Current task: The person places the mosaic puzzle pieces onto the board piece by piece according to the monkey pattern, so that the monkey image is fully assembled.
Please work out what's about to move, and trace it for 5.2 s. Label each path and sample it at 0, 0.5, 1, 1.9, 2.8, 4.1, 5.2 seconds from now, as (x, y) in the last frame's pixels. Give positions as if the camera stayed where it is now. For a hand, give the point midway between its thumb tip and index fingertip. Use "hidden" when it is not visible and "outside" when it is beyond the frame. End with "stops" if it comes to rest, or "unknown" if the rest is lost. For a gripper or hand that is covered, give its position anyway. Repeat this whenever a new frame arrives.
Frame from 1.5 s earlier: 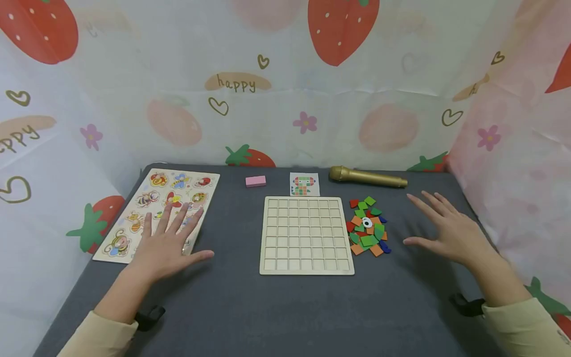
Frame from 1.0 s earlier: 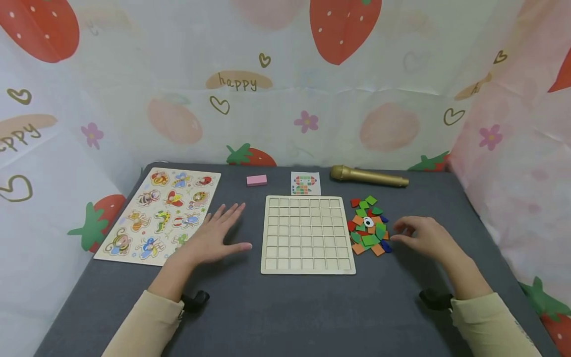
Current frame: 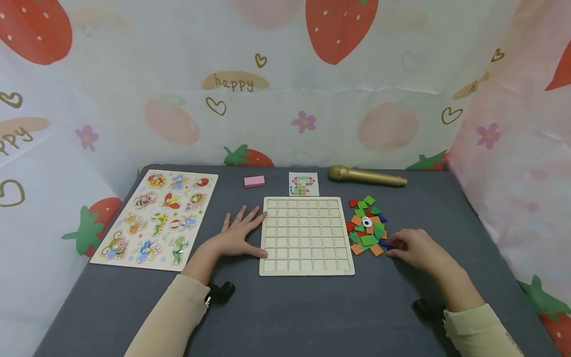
blue semicircle tile: (386, 247) (393, 239) (374, 232) (342, 220) (336, 224) stops
right hand: (377, 244) (382, 235) (371, 220) (336, 214) (327, 216) (352, 216) (356, 219)

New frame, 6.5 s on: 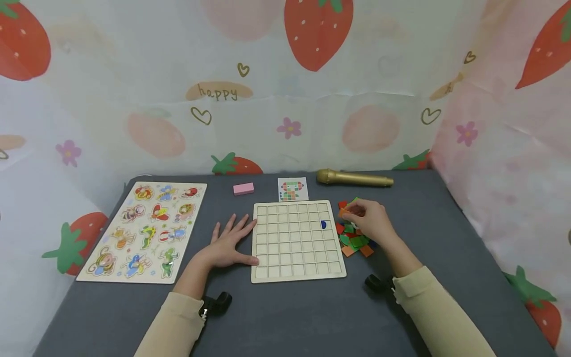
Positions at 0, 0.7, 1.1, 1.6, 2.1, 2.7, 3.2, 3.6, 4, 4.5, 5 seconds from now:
orange square tile: (344, 213) (319, 218) (315, 222) stops
red quarter-circle tile: (343, 205) (343, 205) (343, 205) (343, 205) (343, 205) (343, 205) (343, 205) (343, 205) (342, 206) (337, 198) (323, 205)
right hand: (336, 211) (314, 213) (309, 216) (308, 219) (308, 220) (311, 214) (332, 206) (336, 202) (333, 204) (328, 196) (318, 203)

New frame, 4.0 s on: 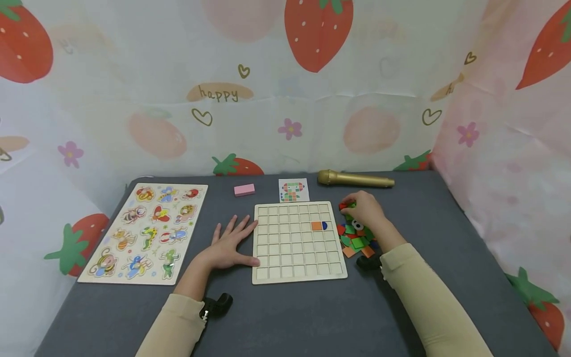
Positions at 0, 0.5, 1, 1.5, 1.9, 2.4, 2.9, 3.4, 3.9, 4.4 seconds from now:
red quarter-circle tile: (343, 206) (338, 199) (324, 206) (316, 211) (314, 216) stops
red quarter-circle tile: (341, 230) (341, 230) (341, 230) (341, 230) (341, 230) (341, 230) (341, 230) (340, 229) (345, 227) (345, 219)
right hand: (334, 205) (329, 197) (318, 204) (310, 210) (309, 214) (312, 211) (326, 209) (331, 223) (336, 226) (334, 218)

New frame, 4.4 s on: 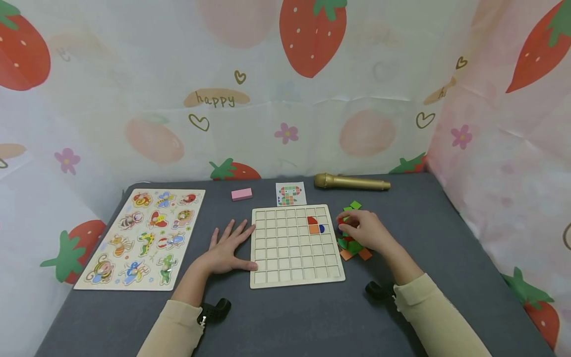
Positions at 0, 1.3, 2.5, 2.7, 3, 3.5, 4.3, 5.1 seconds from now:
red quarter-circle tile: (342, 221) (315, 239) stops
right hand: (331, 221) (308, 231) (310, 228) (311, 224) (328, 217) (344, 221) (352, 237) (349, 225)

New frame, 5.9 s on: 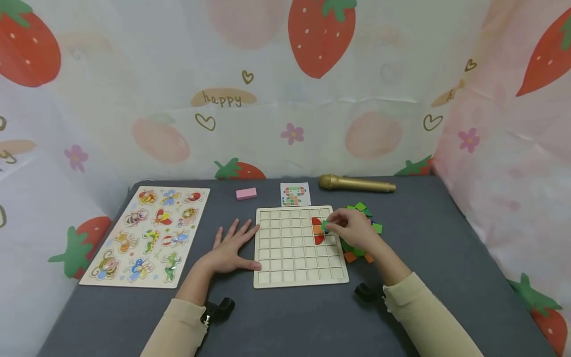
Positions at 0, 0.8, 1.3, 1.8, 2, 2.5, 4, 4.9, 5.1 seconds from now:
dark green square tile: (325, 226) (308, 235) (308, 238) stops
round white eye tile: (359, 227) (359, 227) (359, 227) (359, 227) (359, 227) hidden (358, 228) (328, 221) (320, 223)
right hand: (320, 222) (304, 229) (303, 232) (302, 234) (307, 230) (330, 224) (350, 225) (322, 216) (314, 219)

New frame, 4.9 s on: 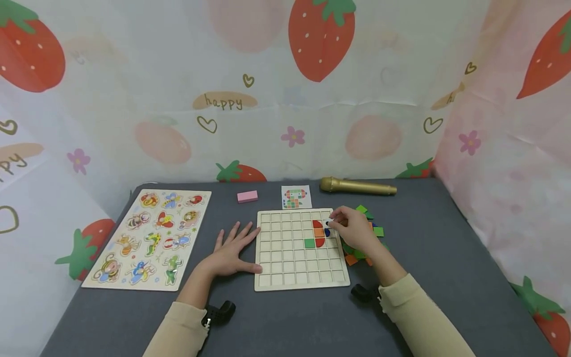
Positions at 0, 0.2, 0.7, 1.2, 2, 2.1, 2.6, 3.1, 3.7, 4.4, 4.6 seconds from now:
round white eye tile: (329, 223) (321, 225) (311, 232) stops
light green square tile: (350, 220) (350, 220) (350, 220) (350, 220) (350, 220) (350, 220) (350, 220) (348, 222) (336, 214) (313, 218) (311, 220)
right hand: (322, 219) (315, 221) (304, 226) (301, 228) (322, 219) (327, 217) (340, 216) (341, 218) (328, 211) (308, 214) (305, 215)

